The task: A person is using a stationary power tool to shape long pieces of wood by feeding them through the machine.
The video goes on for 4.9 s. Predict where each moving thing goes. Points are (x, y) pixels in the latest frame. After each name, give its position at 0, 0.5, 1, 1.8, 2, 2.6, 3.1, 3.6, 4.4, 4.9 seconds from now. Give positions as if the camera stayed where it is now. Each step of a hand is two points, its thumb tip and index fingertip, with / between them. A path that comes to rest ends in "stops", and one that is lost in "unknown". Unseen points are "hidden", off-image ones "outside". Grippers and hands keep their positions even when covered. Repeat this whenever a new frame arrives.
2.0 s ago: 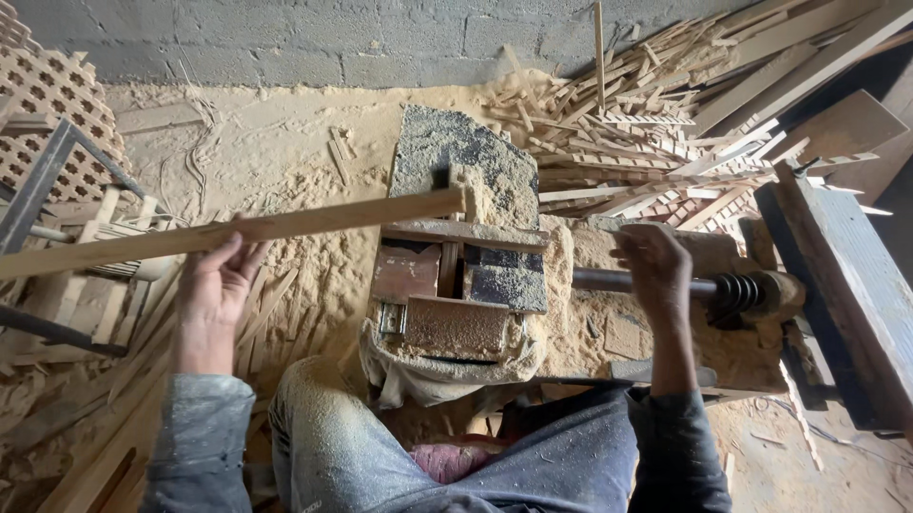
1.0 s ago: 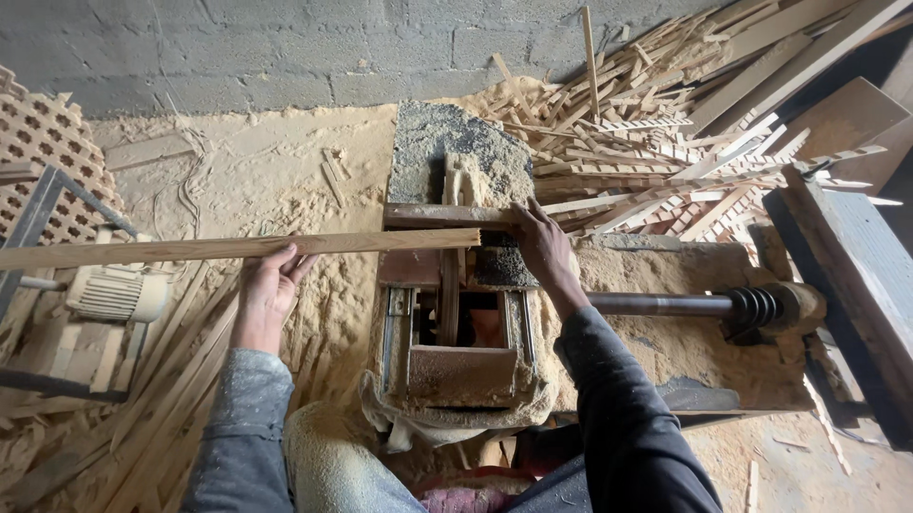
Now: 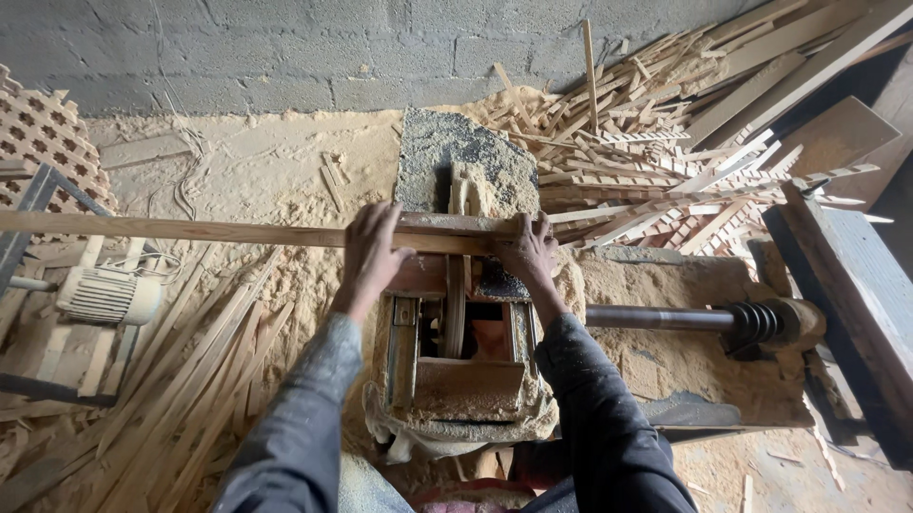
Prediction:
long wooden strip: (242, 232) (232, 247) (225, 265) (239, 244) (233, 239) (254, 235) (261, 242) (260, 256) (267, 276) (286, 240)
sliding saw carriage with wooden fence: (465, 276) (464, 291) (466, 311) (466, 287) (463, 280) (464, 279) (465, 288) (466, 303) (468, 319) (468, 284)
left hand: (415, 248)/(401, 204) (417, 262)/(410, 223) (418, 278)/(408, 239) (408, 261)/(394, 218) (362, 254)/(352, 222) (383, 252)/(377, 233) (424, 262)/(414, 218) (423, 272)/(412, 231) (421, 290)/(394, 239) (354, 253)/(338, 233)
right hand: (483, 238)/(514, 225) (486, 248)/(517, 234) (493, 264)/(521, 253) (498, 252)/(522, 234) (493, 247)/(519, 226) (504, 244)/(529, 226) (512, 263)/(535, 235) (510, 263)/(536, 245) (523, 280)/(535, 260) (522, 262)/(540, 223)

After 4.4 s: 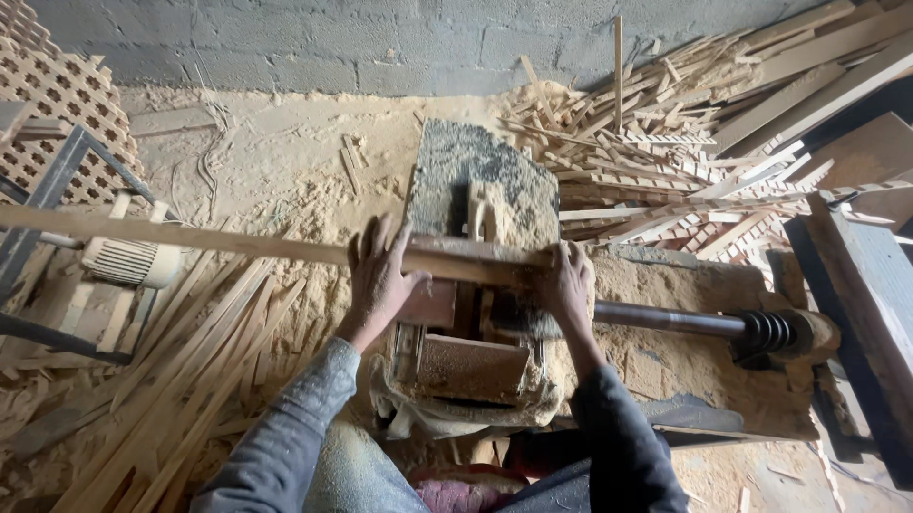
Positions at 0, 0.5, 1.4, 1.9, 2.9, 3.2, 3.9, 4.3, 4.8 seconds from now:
long wooden strip: (282, 248) (303, 216) (319, 224) (315, 238) (318, 223) (355, 220) (355, 239) (352, 247) (338, 276)
sliding saw carriage with wooden fence: (475, 305) (476, 272) (476, 278) (477, 294) (475, 280) (478, 271) (478, 289) (479, 297) (480, 321)
left hand: (431, 274)/(408, 222) (368, 234)/(354, 213) (449, 248)/(438, 209) (448, 263)/(437, 222) (447, 247)/(436, 203) (446, 243)/(438, 198) (448, 258)/(437, 218) (448, 265)/(435, 224) (444, 299)/(433, 255)
right hand: (532, 273)/(546, 254) (533, 255)/(554, 217) (523, 245)/(554, 232) (532, 270)/(552, 254) (523, 241)/(562, 233) (558, 238)/(604, 222) (529, 265)/(551, 264) (536, 274)/(557, 268) (539, 303)/(560, 297)

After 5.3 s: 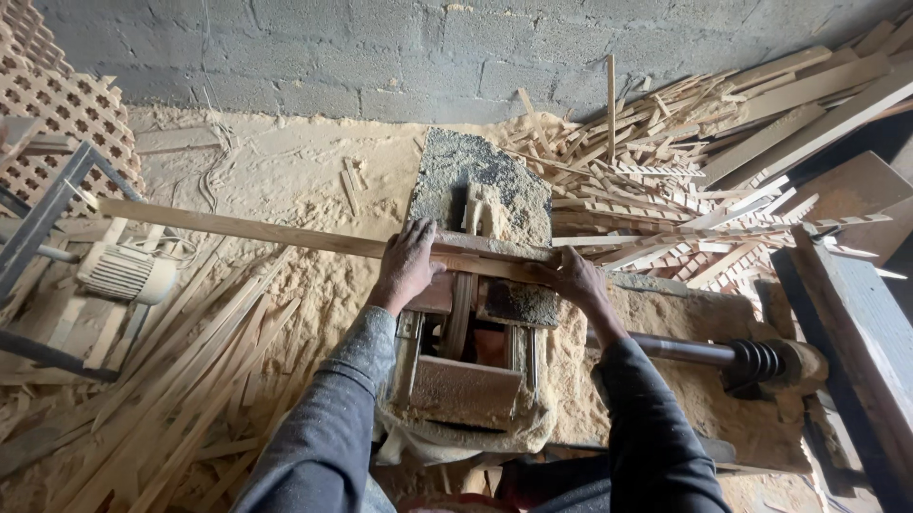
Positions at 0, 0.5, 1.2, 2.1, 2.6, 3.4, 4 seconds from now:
long wooden strip: (355, 247) (386, 247) (386, 267) (382, 286) (427, 255) (426, 271) (422, 292)
sliding saw carriage with wooden fence: (472, 296) (472, 293) (471, 314) (474, 329) (472, 295) (472, 313) (473, 334)
left hand: (446, 268)/(435, 224) (447, 262)/(435, 223) (445, 281)/(432, 242) (444, 300)/(430, 260) (443, 263)/(434, 222) (443, 279)/(433, 241) (440, 303)/(430, 264)
right hand: (526, 268)/(552, 266) (532, 274)/(549, 263) (526, 285)/(551, 287) (533, 305)/(551, 298) (546, 269)/(575, 257) (515, 290)/(545, 293) (532, 311)/(550, 312)

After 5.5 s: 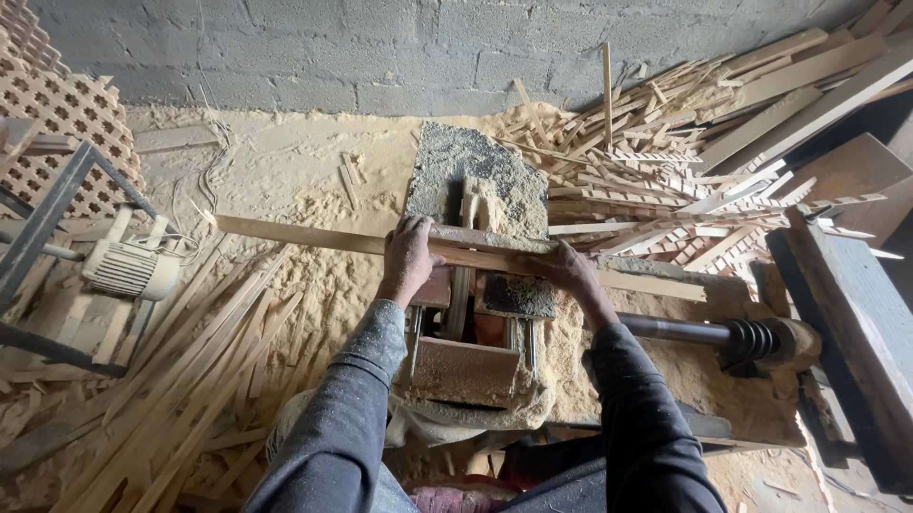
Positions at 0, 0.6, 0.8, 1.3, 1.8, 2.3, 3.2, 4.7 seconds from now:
long wooden strip: (461, 256) (458, 274) (458, 291) (463, 249) (494, 250) (493, 262) (495, 296) (529, 264)
sliding saw carriage with wooden fence: (471, 292) (472, 310) (473, 322) (470, 285) (469, 278) (472, 292) (471, 321) (469, 288)
left hand: (444, 260)/(433, 224) (442, 278)/(430, 241) (441, 296)/(430, 257) (443, 253)/(432, 215) (441, 249)/(433, 210) (441, 261)/(432, 223) (437, 298)/(428, 255) (440, 257)/(430, 219)
right hand: (517, 263)/(548, 263) (523, 280)/(550, 282) (528, 297)/(552, 299) (518, 253)/(544, 249) (537, 256)/(565, 218) (512, 265)/(545, 258) (529, 298)/(550, 294) (516, 259)/(547, 247)

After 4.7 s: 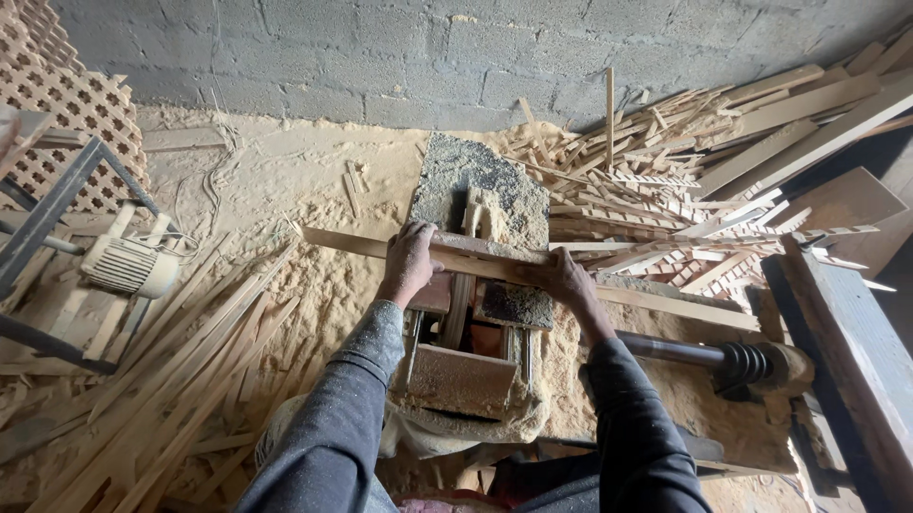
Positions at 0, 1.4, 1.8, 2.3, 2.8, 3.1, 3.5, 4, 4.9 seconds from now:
long wooden strip: (531, 276) (532, 274) (565, 271) (562, 284) (563, 300) (564, 314) (567, 319) (595, 276) (598, 297)
sliding saw carriage with wooden fence: (471, 298) (469, 296) (470, 288) (469, 299) (471, 314) (467, 327) (467, 329) (469, 287) (469, 304)
left hand: (443, 266)/(436, 228) (441, 265)/(434, 228) (441, 259)/(436, 220) (441, 268)/(434, 230) (440, 280)/(433, 242) (436, 295)/(429, 257) (435, 301)/(429, 261) (445, 257)/(440, 219) (441, 271)/(433, 232)
right hand: (519, 270)/(549, 261) (522, 269)/(544, 254) (552, 261)/(575, 243) (520, 273)/(545, 277) (518, 289)/(547, 290) (524, 303)/(546, 302) (520, 304)/(541, 297) (537, 261)/(566, 242) (514, 274)/(544, 277)

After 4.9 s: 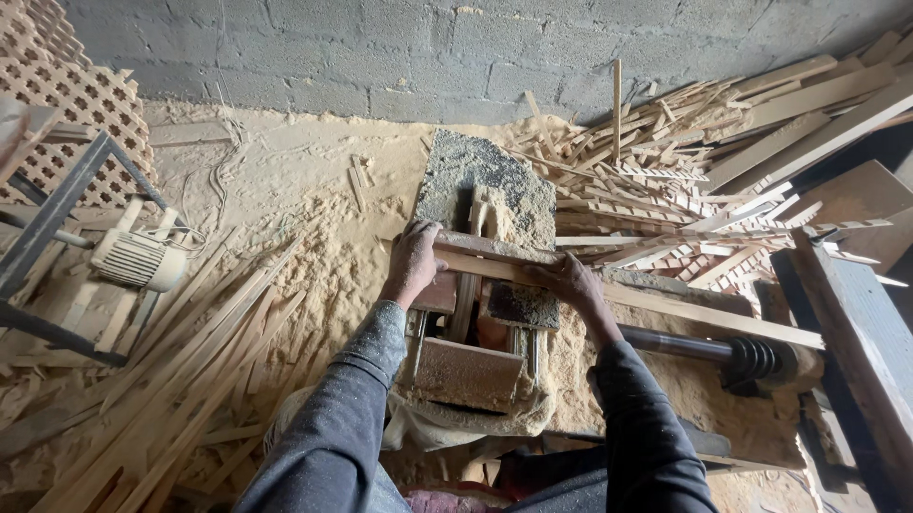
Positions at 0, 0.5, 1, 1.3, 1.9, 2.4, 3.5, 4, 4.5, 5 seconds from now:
long wooden strip: (606, 292) (609, 304) (609, 329) (606, 292) (628, 276) (627, 287) (634, 312) (637, 330) (629, 359) (624, 390)
sliding saw carriage with wooden fence: (476, 299) (478, 308) (477, 327) (475, 299) (477, 279) (474, 290) (473, 313) (471, 321) stops
left hand: (448, 265)/(441, 227) (448, 275)/(440, 237) (442, 300)/(436, 260) (444, 265)/(439, 228) (448, 249)/(442, 212) (446, 258)/(439, 220) (443, 278)/(435, 239) (440, 292)/(434, 252) (401, 313)/(431, 301) (395, 389)/(421, 362)
right hand: (522, 270)/(552, 272) (533, 289)/(555, 286) (532, 309)/(555, 306) (527, 269)/(549, 263) (550, 260)/(576, 234) (527, 260)/(552, 263) (530, 289)/(557, 281) (527, 300)/(556, 286) (582, 357)/(651, 334) (637, 395)/(643, 383)

